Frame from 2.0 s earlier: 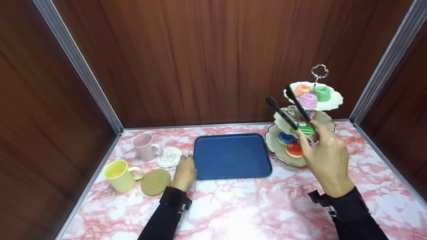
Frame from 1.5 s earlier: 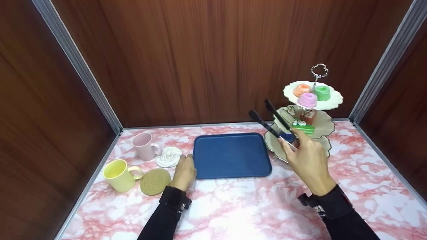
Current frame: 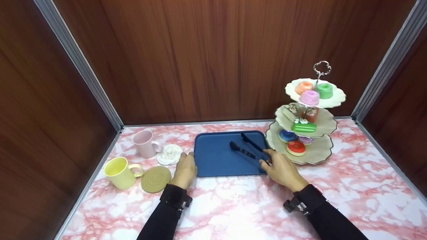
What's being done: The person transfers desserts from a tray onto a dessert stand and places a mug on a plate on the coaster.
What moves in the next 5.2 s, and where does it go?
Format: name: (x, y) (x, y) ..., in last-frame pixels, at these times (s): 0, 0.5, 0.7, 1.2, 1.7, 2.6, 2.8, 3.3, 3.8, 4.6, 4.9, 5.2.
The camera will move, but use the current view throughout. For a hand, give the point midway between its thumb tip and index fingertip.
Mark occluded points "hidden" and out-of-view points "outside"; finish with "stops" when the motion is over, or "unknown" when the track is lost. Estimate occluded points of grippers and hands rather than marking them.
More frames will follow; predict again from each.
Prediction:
left hand: (198, 157) (197, 157) (197, 157) (197, 157) (197, 156) (197, 156) (197, 156) (196, 157) (187, 157) (168, 165) (161, 171) (158, 175)
right hand: (264, 153) (266, 155) (268, 155) (265, 154) (267, 155) (268, 154) (268, 154) (265, 152) (258, 152) (239, 158) (230, 162) (221, 166)

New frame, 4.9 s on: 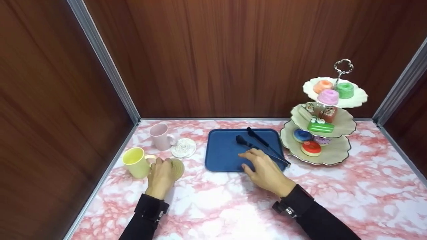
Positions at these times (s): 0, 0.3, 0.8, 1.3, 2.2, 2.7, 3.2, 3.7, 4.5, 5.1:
round tan woven coaster: (172, 170) (171, 171) (174, 176) (183, 180) (197, 187) (207, 189) (219, 190) (232, 189) (256, 189) (273, 188)
left hand: (175, 163) (172, 166) (176, 171) (187, 175) (198, 183) (207, 185) (218, 187) (231, 188) (250, 190) (268, 194)
right hand: (243, 158) (234, 162) (221, 168) (210, 177) (207, 187) (216, 186) (225, 186) (239, 185) (262, 185) (281, 185)

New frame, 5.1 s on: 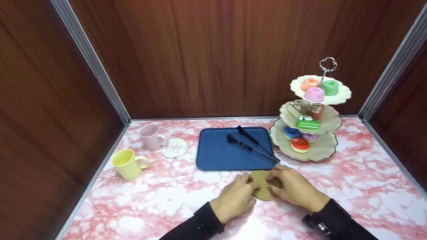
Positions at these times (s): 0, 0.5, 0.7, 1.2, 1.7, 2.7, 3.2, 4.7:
round tan woven coaster: (263, 185) (277, 184) (284, 184) (301, 182) (316, 180) (334, 176) (339, 177) (342, 177)
left hand: (258, 191) (277, 193) (283, 194) (296, 196) (295, 197) (287, 190) (272, 182) (200, 154)
right hand: (271, 182) (285, 181) (291, 181) (307, 177) (321, 174) (341, 170) (346, 170) (304, 158)

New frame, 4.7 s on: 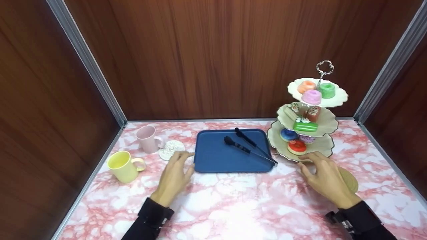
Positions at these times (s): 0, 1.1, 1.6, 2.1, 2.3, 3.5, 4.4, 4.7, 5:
yellow mug: (123, 167) (123, 167) (123, 167) (123, 164) (122, 164) (150, 160) (183, 166) (187, 166) (194, 166)
left hand: (197, 156) (146, 150) (134, 151) (126, 157) (126, 158) (155, 155) (189, 161) (194, 162) (200, 161)
right hand: (302, 160) (267, 159) (250, 159) (236, 159) (231, 159) (201, 169) (199, 172) (203, 172) (209, 173)

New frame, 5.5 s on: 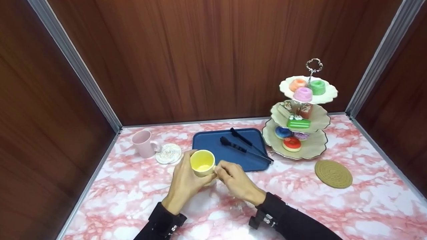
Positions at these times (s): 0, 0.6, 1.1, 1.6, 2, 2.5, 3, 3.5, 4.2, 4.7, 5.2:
yellow mug: (204, 166) (217, 165) (234, 163) (249, 164) (258, 167) (272, 165) (287, 160) (299, 158) (312, 158) (331, 159) (335, 162)
left hand: (209, 160) (221, 161) (234, 162) (247, 164) (255, 166) (253, 167) (240, 165) (229, 164) (218, 162) (210, 157) (195, 151)
right hand: (221, 170) (236, 169) (252, 166) (268, 168) (277, 170) (291, 168) (307, 165) (320, 163) (334, 164) (353, 167) (356, 168)

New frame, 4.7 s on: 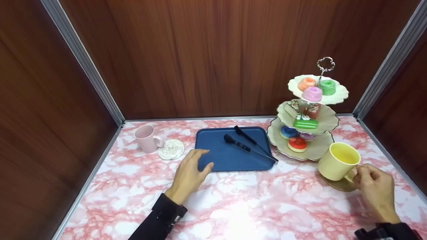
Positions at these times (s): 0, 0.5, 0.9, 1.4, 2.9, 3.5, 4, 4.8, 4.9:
yellow mug: (339, 161) (343, 164) (345, 165) stops
white patterned coaster: (171, 149) (171, 149) (171, 149) (172, 149) (172, 157) (174, 164) (174, 167) (180, 174) (180, 177)
left hand: (214, 155) (199, 148) (187, 146) (182, 149) (180, 158) (178, 163) (178, 165) (184, 171) (185, 172)
right hand: (361, 170) (364, 172) (365, 173) (367, 168) (350, 153) (330, 154) (310, 154) (281, 160) (277, 161)

